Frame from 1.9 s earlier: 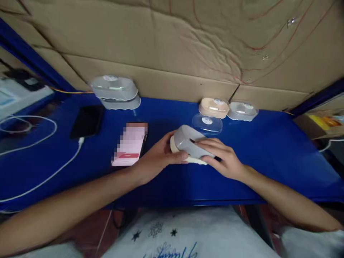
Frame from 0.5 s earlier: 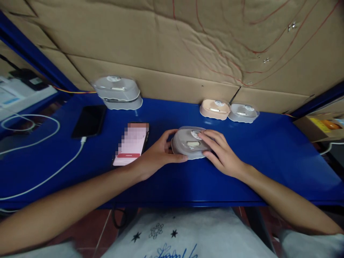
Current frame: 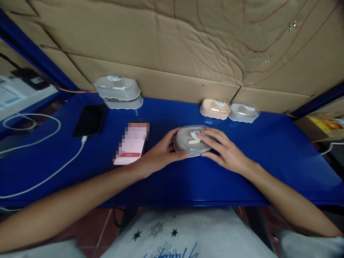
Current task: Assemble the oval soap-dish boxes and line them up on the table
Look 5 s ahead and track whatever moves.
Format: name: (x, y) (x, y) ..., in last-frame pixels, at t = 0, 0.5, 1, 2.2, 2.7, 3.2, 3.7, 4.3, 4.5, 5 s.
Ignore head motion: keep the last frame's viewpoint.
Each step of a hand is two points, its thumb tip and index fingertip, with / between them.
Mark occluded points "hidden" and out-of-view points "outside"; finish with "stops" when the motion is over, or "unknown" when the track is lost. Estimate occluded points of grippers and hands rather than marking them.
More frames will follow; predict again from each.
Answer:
gray slotted soap-dish tray: (192, 143) (265, 135) (251, 115) stops
clear oval lid with sticker: (192, 138) (266, 131) (252, 112) stops
peach slotted soap-dish tray: (216, 110) (216, 110) (216, 110) (200, 154) (193, 155) (205, 139) (228, 118) (191, 147) (192, 148) (192, 145)
clear oval lid with sticker: (216, 105) (216, 105) (216, 105) (203, 127) (205, 125) (205, 125) (205, 125) (205, 125) (205, 125) (200, 120)
cream oval soap-dish base: hidden hidden hidden hidden (192, 167) (194, 165) (199, 153) hidden hidden hidden
left hand: (191, 153)/(185, 131) (188, 155)/(191, 146) (188, 154)/(191, 148) (186, 162)/(191, 157) (189, 173)/(192, 140) (191, 165)/(185, 128) (191, 169)/(189, 133) (192, 167)/(182, 121) (193, 166)/(183, 122) (191, 162)/(184, 129)
right hand: (204, 156)/(197, 135) (273, 143)/(272, 130) (250, 119)/(255, 106) (213, 137)/(212, 131) (198, 171)/(190, 156) (211, 152)/(203, 147) (250, 117)/(227, 120) (198, 169)/(189, 147) (204, 167)/(191, 144) (216, 134)/(208, 122)

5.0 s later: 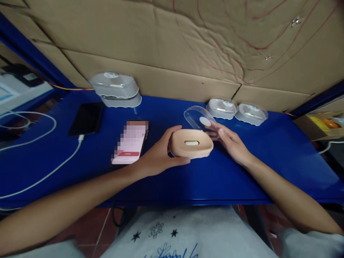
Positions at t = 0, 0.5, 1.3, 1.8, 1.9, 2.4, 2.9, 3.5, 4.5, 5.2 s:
gray slotted soap-dish tray: (251, 115) (251, 115) (251, 115) (230, 109) (218, 110) stops
clear oval lid with sticker: (252, 111) (252, 111) (252, 111) (230, 106) (217, 105) stops
peach slotted soap-dish tray: (191, 144) (188, 140) (254, 140) (255, 113) (248, 112) stops
clear oval lid with sticker: (200, 119) (189, 136) (256, 137) (256, 109) (249, 108) stops
gray slotted soap-dish tray: (222, 110) (222, 110) (222, 110) (200, 108) (191, 107) (189, 144) (197, 153) (197, 146) (196, 143) (193, 148)
clear oval lid with sticker: (223, 105) (223, 105) (223, 105) (200, 103) (192, 103) (190, 139) (200, 127) (201, 124) (201, 124) (205, 125)
cream oval soap-dish base: hidden hidden hidden hidden hidden hidden hidden (195, 161) (188, 157) hidden
left hand: (190, 161)/(184, 127) (188, 156)/(183, 126) (184, 160)/(190, 139) (183, 161)/(191, 146) (183, 161)/(192, 146) (187, 160)/(183, 124) (185, 169)/(194, 154) (192, 174)/(185, 128) (187, 164)/(179, 125) (188, 147)/(184, 135)
right hand: (215, 132)/(207, 120) (207, 153)/(200, 133) (266, 152)/(266, 139) (262, 117)/(266, 108) (247, 111)/(253, 97) (200, 154)/(190, 140) (209, 142)/(203, 127) (211, 149)/(206, 149) (205, 165)/(198, 148) (208, 136)/(211, 119)

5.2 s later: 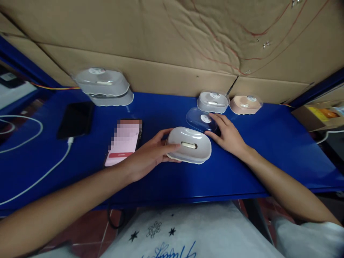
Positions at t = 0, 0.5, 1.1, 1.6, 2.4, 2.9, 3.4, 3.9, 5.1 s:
gray slotted soap-dish tray: (213, 103) (213, 103) (213, 103) (213, 103) (213, 103) (181, 98) (187, 145) (189, 144) (193, 130)
clear oval lid with sticker: (213, 99) (213, 99) (213, 99) (213, 99) (213, 99) (182, 96) (188, 124) (195, 110) (195, 110)
gray slotted soap-dish tray: (189, 145) (186, 139) (188, 139) (197, 144) (263, 109) (249, 106) stops
clear oval lid with sticker: (202, 120) (187, 133) (189, 136) (197, 140) (263, 105) (250, 102) stops
left hand: (184, 144)/(180, 132) (177, 148)/(179, 126) (187, 158)/(179, 125) (186, 159)/(184, 133) (183, 158)/(187, 152) (182, 152)/(188, 141) (185, 159)/(183, 126) (185, 160)/(183, 129) (190, 158)/(169, 117)
right hand: (205, 132)/(207, 114) (203, 153)/(195, 131) (202, 155)/(198, 129) (209, 157)/(202, 134) (271, 113)/(271, 101) (192, 109)/(190, 88) (202, 135)/(196, 123) (198, 160)/(191, 143) (217, 130)/(202, 133)

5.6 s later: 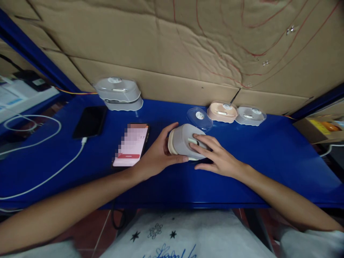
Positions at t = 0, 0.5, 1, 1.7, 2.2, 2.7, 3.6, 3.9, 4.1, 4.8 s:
gray slotted soap-dish tray: (189, 141) (189, 142) (191, 143) (191, 145) (197, 154) (186, 150) (183, 156) (184, 154) (185, 154) (284, 138)
clear oval lid with sticker: (199, 118) (199, 118) (199, 118) (199, 118) (199, 118) (200, 118) (185, 152) (186, 150) (186, 150) (285, 135)
left hand: (191, 159)/(180, 124) (181, 136)/(181, 126) (175, 132)/(186, 133) (178, 134)/(188, 138) (187, 144)/(189, 140) (178, 140)/(184, 136) (179, 133)/(190, 141) (180, 135)/(187, 138) (181, 135)/(188, 138) (189, 150)/(192, 151)
right hand: (197, 167)/(190, 145) (197, 157)/(188, 144) (200, 160)/(187, 149) (198, 160)/(185, 150) (207, 175)/(196, 160) (207, 118)/(205, 110) (208, 176)/(194, 155) (199, 182)/(190, 151) (196, 176)/(189, 151) (292, 148)/(292, 134)

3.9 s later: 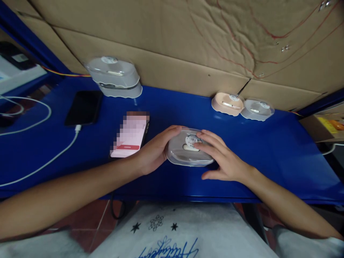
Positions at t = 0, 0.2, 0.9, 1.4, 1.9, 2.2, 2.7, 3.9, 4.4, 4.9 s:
gray slotted soap-dish tray: (190, 148) (190, 148) (289, 135) (263, 111) stops
clear oval lid with sticker: (191, 144) (191, 144) (291, 132) (264, 107) stops
peach slotted soap-dish tray: (227, 105) (227, 105) (227, 105) (227, 105) (191, 142) (197, 150) (198, 145) (202, 130) (202, 130) (210, 121)
clear oval lid with sticker: (228, 101) (228, 101) (228, 101) (228, 101) (192, 136) (203, 128) (207, 108) stops
cream oval soap-dish base: hidden hidden hidden hidden hidden hidden (191, 159) (188, 163) (188, 163) (194, 149)
left hand: (183, 127)/(190, 131) (184, 126)/(191, 130) (193, 143)/(195, 144) (194, 148)/(195, 148) (193, 159)/(187, 121) (194, 171)/(194, 131) (192, 163)/(193, 128) (139, 96)/(173, 111) (177, 123)/(172, 133) (190, 168)/(192, 127)
right hand: (201, 177)/(194, 145) (197, 170)/(192, 145) (295, 145)/(297, 132) (253, 116)/(260, 100) (194, 157)/(186, 141) (207, 141)/(203, 127) (202, 163)/(194, 146) (255, 123)/(241, 118) (246, 116)/(240, 121) (218, 135)/(213, 128)

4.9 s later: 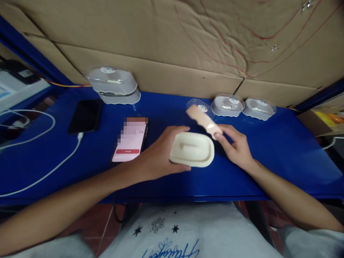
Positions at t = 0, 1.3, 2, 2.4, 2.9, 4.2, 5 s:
peach slotted soap-dish tray: (204, 122) (193, 149) (192, 141) (192, 143) (191, 145) (264, 110) (265, 108)
clear oval lid with sticker: (200, 108) (206, 124) (195, 138) (195, 141) (193, 143) (265, 107) (265, 104)
gray slotted soap-dish tray: (227, 107) (227, 107) (227, 107) (227, 107) (227, 107) (227, 107) (196, 147)
clear oval lid with sticker: (228, 102) (228, 102) (228, 102) (228, 102) (228, 102) (228, 102) (196, 139)
left hand: (189, 169)/(190, 129) (190, 157)/(186, 131) (191, 151)/(183, 123) (193, 162)/(187, 122) (194, 167)/(190, 125) (187, 157)/(191, 148) (191, 164)/(188, 125)
right hand: (215, 135)/(210, 129) (204, 136)/(207, 118) (203, 157)/(199, 135) (203, 168)/(201, 146) (202, 169)/(197, 150) (274, 114)/(271, 103) (207, 146)/(198, 132)

